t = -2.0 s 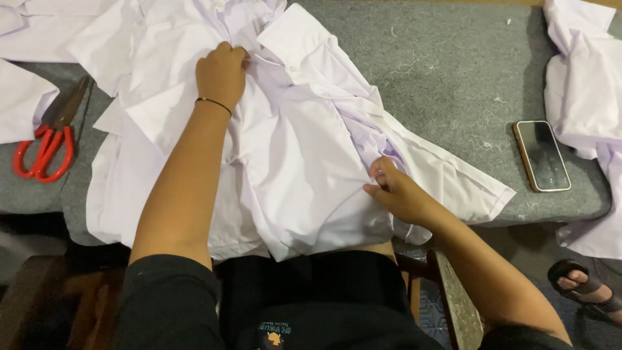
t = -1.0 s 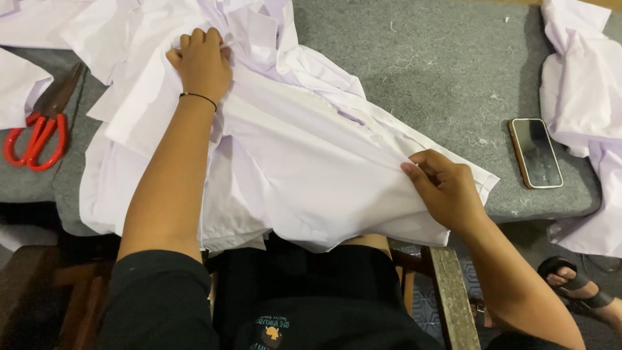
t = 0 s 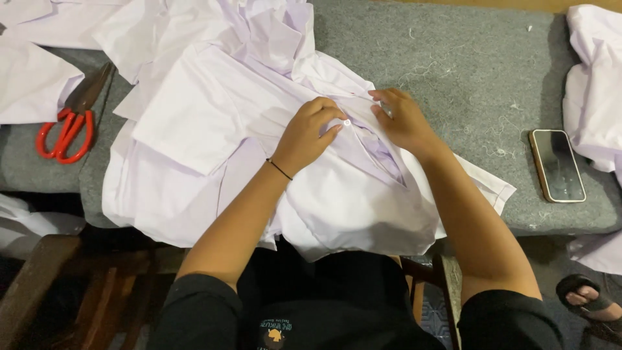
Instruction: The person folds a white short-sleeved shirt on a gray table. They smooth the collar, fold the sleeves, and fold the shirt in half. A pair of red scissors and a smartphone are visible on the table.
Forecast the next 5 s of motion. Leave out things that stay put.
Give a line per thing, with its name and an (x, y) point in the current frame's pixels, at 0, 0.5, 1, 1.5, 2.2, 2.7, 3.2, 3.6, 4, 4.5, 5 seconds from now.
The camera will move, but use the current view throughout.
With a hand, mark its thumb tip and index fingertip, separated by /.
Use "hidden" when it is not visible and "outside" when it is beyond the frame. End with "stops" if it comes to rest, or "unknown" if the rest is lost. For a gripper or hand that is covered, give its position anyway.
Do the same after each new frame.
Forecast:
left hand: (338, 126)/(344, 121) (351, 117)/(352, 119) (345, 125)/(351, 129) (346, 126)/(347, 132) (347, 129)/(346, 132) (347, 130)/(345, 134) (344, 128)/(350, 132) (346, 128)/(347, 130) (346, 128)/(348, 123) (346, 127)/(346, 122) (344, 126)/(340, 130)
right hand: (374, 107)/(371, 96) (369, 114)/(372, 109) (359, 132)/(356, 130) (356, 128)/(353, 130) (356, 135)/(359, 130) (358, 138)/(358, 130) (357, 135)/(357, 129) (355, 132)/(355, 126) (354, 136)/(356, 123) (354, 132)/(353, 127) (354, 130)/(355, 131)

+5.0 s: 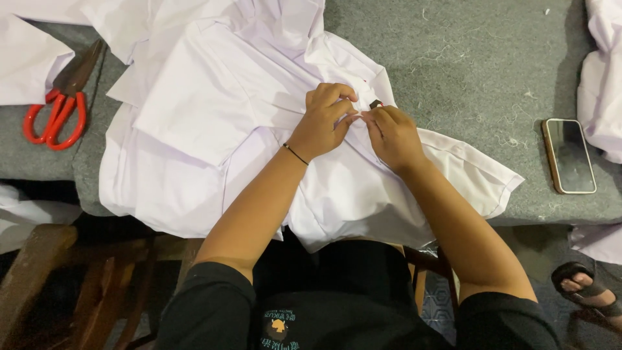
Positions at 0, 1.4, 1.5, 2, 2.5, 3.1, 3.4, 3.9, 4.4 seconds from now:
white short-sleeved shirt with pocket badge: (315, 126) (315, 127) (316, 127) (315, 127) (317, 128) (324, 132) (322, 138) stops
left hand: (357, 114)/(352, 118) (357, 114)/(353, 120) (357, 114)/(353, 120) (358, 112)/(353, 121) (359, 113)/(356, 117) (361, 138)/(360, 127) (382, 172)/(373, 169) (388, 170)/(378, 170) (385, 174)/(382, 160)
right hand: (366, 118)/(367, 118) (365, 122)/(367, 114) (365, 122)/(366, 113) (367, 115)/(367, 112) (369, 121)/(369, 114) (424, 162)/(426, 156) (406, 169)/(406, 161) (396, 176)/(396, 171) (392, 171)/(392, 167)

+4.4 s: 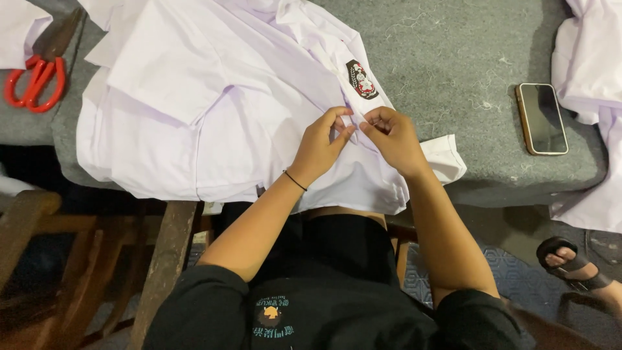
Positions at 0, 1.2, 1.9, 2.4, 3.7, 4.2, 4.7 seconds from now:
left hand: (353, 127)/(350, 114) (353, 135)/(342, 114) (347, 130)/(346, 126) (344, 130)/(352, 116) (351, 131)/(342, 132) (341, 122)/(337, 128) (362, 139)/(358, 137)
right hand: (362, 126)/(362, 123) (356, 133)/(354, 127) (350, 135)/(349, 128) (353, 132)/(353, 127) (356, 128)/(355, 131) (367, 141)/(375, 136) (409, 161)/(417, 160)

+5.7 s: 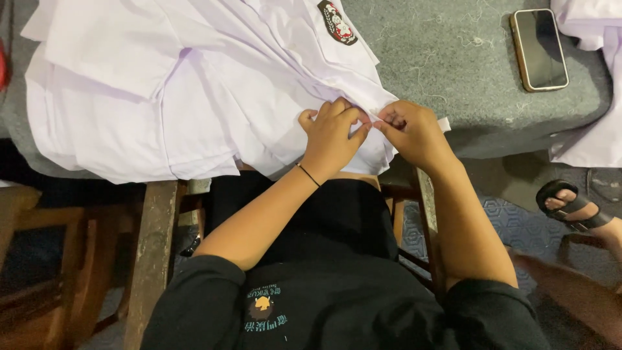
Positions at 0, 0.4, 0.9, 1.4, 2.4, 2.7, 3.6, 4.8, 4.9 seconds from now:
white short-sleeved shirt with pocket badge: (260, 68) (258, 68) (255, 68) (255, 67) (256, 65) (255, 65) (253, 61) (222, 29) (220, 23)
left hand: (367, 128)/(362, 126) (366, 131)/(361, 129) (367, 130)/(361, 131) (368, 127)/(362, 129) (379, 114)/(374, 111) (379, 115)/(372, 116) (378, 114)/(377, 110) outside outside
right hand: (378, 128)/(380, 121) (377, 131)/(378, 126) (377, 129)/(376, 124) (375, 137)/(377, 123) (384, 125)/(387, 121) (386, 119)/(387, 120) (381, 116)/(386, 116) outside outside

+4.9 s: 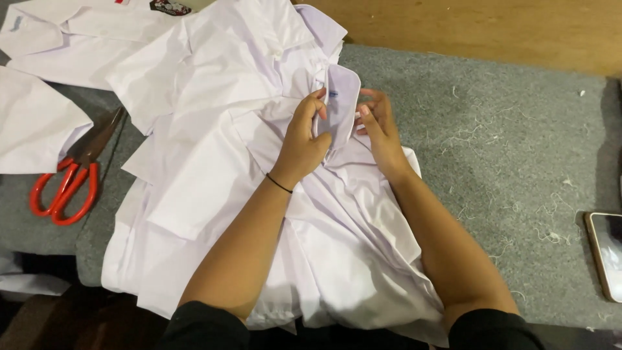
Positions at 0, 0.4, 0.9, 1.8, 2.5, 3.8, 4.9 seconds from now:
white short-sleeved shirt with pocket badge: (317, 200) (315, 205) (317, 207) (317, 211) (313, 211) (319, 212) (318, 214)
left hand: (322, 135)/(324, 119) (312, 130)/(316, 126) (339, 144)/(344, 116) (345, 145)/(336, 141) (304, 119)/(325, 105) (282, 112)/(294, 105) (295, 107)/(292, 96)
right hand: (365, 106)/(362, 91) (371, 132)/(377, 95) (391, 111)/(384, 97) (381, 126)/(380, 132) (360, 127)/(355, 122) (381, 146)/(375, 143) (354, 159)/(365, 148)

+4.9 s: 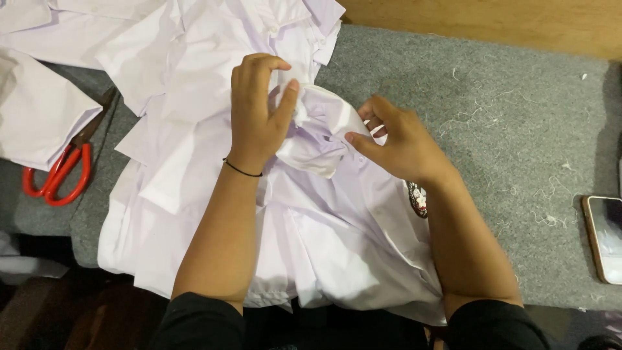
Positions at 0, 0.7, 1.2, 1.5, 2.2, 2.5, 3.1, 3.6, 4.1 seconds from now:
left hand: (291, 81)/(288, 69) (331, 123)/(326, 117) (343, 146)/(334, 110) (341, 141)/(334, 123) (288, 115)/(317, 103) (289, 110)/(319, 98) (321, 102)/(310, 79) (355, 133)/(342, 80) (330, 107)/(331, 96)
right hand: (352, 137)/(363, 126) (349, 146)/(351, 136) (356, 143)/(360, 138) (357, 146)/(356, 139) (343, 137)/(358, 118) (348, 138)/(353, 122) (383, 117)/(383, 107) (361, 104)/(355, 96) (403, 86)/(384, 79)

